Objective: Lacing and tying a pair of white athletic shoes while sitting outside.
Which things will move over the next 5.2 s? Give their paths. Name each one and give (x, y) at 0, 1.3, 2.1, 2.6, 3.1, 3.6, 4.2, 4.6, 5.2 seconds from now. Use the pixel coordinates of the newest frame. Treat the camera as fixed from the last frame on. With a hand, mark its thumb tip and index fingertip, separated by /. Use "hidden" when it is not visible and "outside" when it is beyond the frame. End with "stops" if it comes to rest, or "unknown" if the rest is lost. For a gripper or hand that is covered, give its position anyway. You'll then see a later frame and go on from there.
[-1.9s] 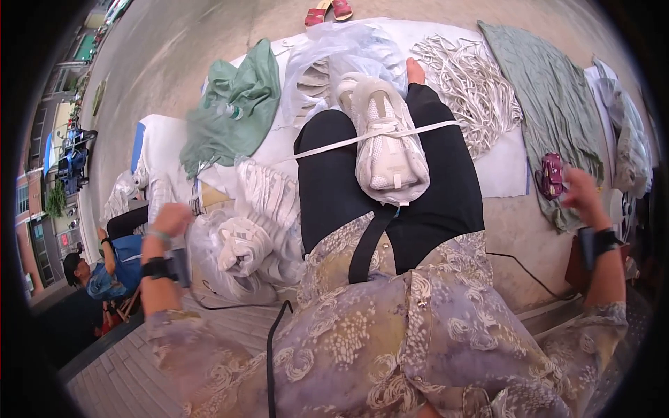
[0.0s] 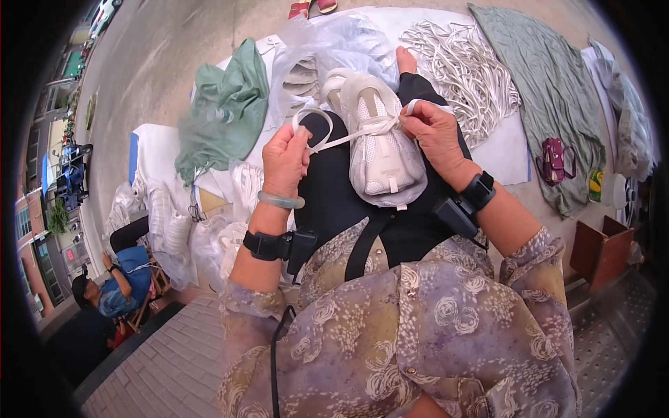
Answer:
flat white shoelace: (375, 126) (369, 124) (372, 124) (364, 130) (362, 132) (381, 121) (374, 124) stops
left hand: (309, 129)/(314, 132) (356, 126)/(355, 132) (376, 148)/(355, 125) (359, 149)/(354, 140) (356, 147)/(369, 135) (353, 147)/(359, 127) (344, 115)/(332, 102) (332, 119)/(329, 102) (355, 131)/(358, 119)
right hand: (403, 119)/(402, 118) (389, 144)/(380, 129) (391, 137)/(385, 125) (371, 147)/(378, 138) (372, 144)/(375, 140) (547, 186)/(554, 190) (450, 165)/(452, 151) (430, 166)/(429, 159) (452, 183)/(458, 167)

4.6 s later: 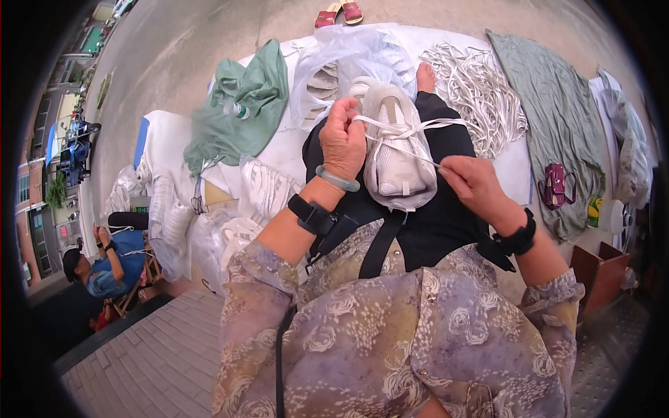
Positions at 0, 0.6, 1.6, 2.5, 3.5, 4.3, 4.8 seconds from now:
flat white shoelace: (396, 132) (399, 132) (414, 140) (409, 141) (391, 136) (403, 139) (401, 135)
left hand: (359, 121)/(357, 105) (379, 135)/(383, 124) (406, 149)/(400, 142) (400, 148)/(393, 141) (194, 238)/(190, 241) (387, 155)/(388, 142) (390, 144)/(385, 138)
right hand: (447, 175)/(446, 168) (465, 193)/(471, 179) (423, 157)/(417, 144) (425, 155)/(407, 145) (416, 161)/(427, 137) (433, 144)/(439, 150) (416, 140)/(429, 148)

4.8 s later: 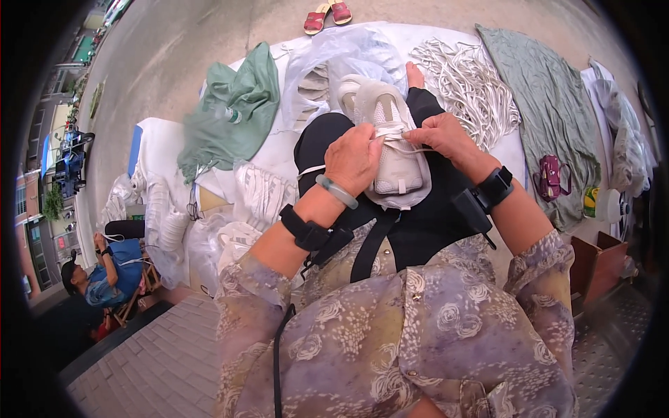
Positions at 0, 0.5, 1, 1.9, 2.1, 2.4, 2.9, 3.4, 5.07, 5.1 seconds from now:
left hand: (379, 143)/(375, 136) (349, 150)/(346, 157) (313, 178)/(314, 179) (270, 202)/(271, 204) (266, 192)/(267, 190) (247, 196)/(250, 192) (156, 246)/(157, 245) (228, 209)/(231, 218) (360, 142)/(355, 143) (357, 142)/(352, 142)
right hand: (406, 137)/(420, 145) (406, 135)/(416, 143) (399, 135)/(407, 139) (450, 149)/(455, 149) (463, 145)/(466, 145) (496, 147)/(495, 142) (618, 175)/(615, 165) (542, 176)/(540, 173) (419, 133)/(419, 127) (419, 134)/(419, 127)

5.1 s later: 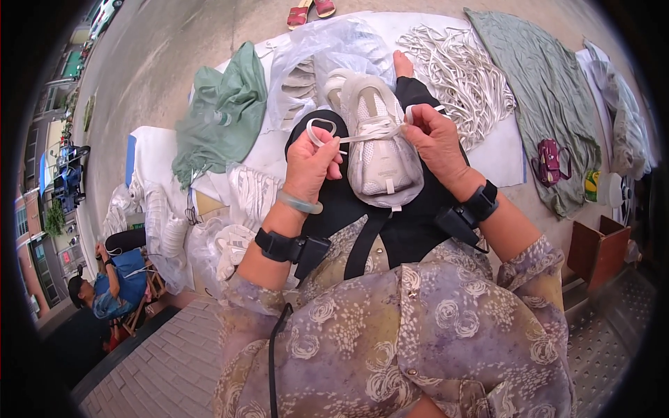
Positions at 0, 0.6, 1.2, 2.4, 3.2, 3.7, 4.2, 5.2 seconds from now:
flat white shoelace: (376, 130) (376, 130) (381, 130) (361, 139) (387, 129) (377, 134) (374, 136) (390, 136)
left hand: (341, 141)/(336, 142) (351, 132)/(345, 130) (362, 134)/(356, 129) (354, 155)/(360, 139) (364, 155)/(362, 144) (351, 137)/(349, 129) (352, 127)/(358, 132) (381, 147)/(379, 141)
right hand: (406, 127)/(406, 120) (393, 159)/(416, 144) (404, 150)/(419, 148) (366, 149)/(371, 144) (550, 206)/(553, 209) (434, 153)/(431, 143) (458, 161)/(459, 160) (399, 157)/(400, 143)

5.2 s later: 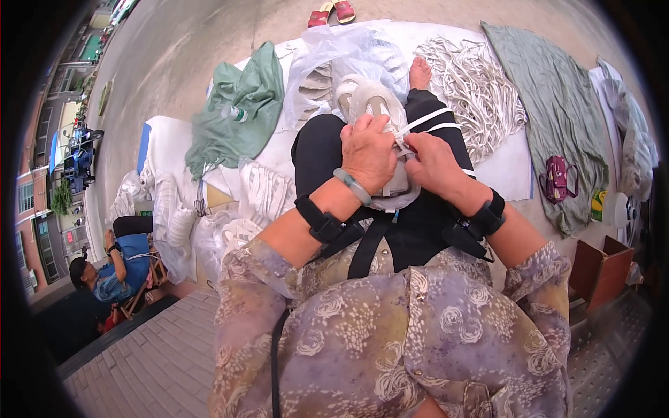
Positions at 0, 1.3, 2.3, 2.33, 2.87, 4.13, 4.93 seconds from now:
flat white shoelace: (400, 141) (389, 141) (389, 138) (390, 138) (385, 145) (388, 144) (390, 140)
left hand: (391, 151)/(390, 145) (235, 217)/(231, 214) (374, 155)/(366, 156) (375, 156)/(368, 157) (323, 180)/(319, 190) (235, 191)/(241, 198) (357, 149)/(360, 154)
right hand: (408, 162)/(409, 148) (412, 146)/(420, 136) (410, 137)/(414, 136) (410, 136)/(414, 134) (425, 167)/(427, 159) (525, 179)/(525, 186) (421, 144)/(421, 144)

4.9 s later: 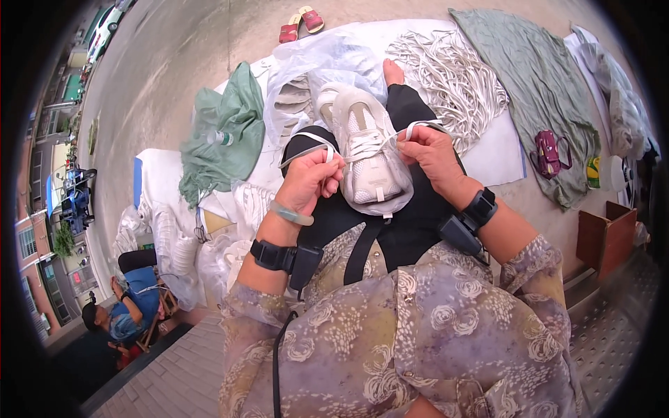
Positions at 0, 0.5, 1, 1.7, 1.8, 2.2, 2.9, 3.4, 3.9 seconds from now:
flat white shoelace: (367, 145) (366, 146) (368, 147) (362, 141) (362, 141) (362, 142) (351, 150) (375, 144) (389, 145)
left hand: (336, 159)/(340, 164) (326, 160)/(332, 167) (341, 158)/(342, 159) (347, 147)/(347, 145) (347, 148)/(347, 147) (358, 155)/(342, 155) (348, 165)/(351, 154) (358, 172)/(354, 160) (385, 159)/(383, 154)
right hand: (400, 143)/(400, 144) (395, 145)/(395, 144) (399, 157)/(404, 154) (378, 161)/(367, 150) (377, 161)/(367, 150) (377, 161)/(368, 149) (360, 162)/(360, 159) (493, 183)/(498, 182) (423, 183)/(424, 152)

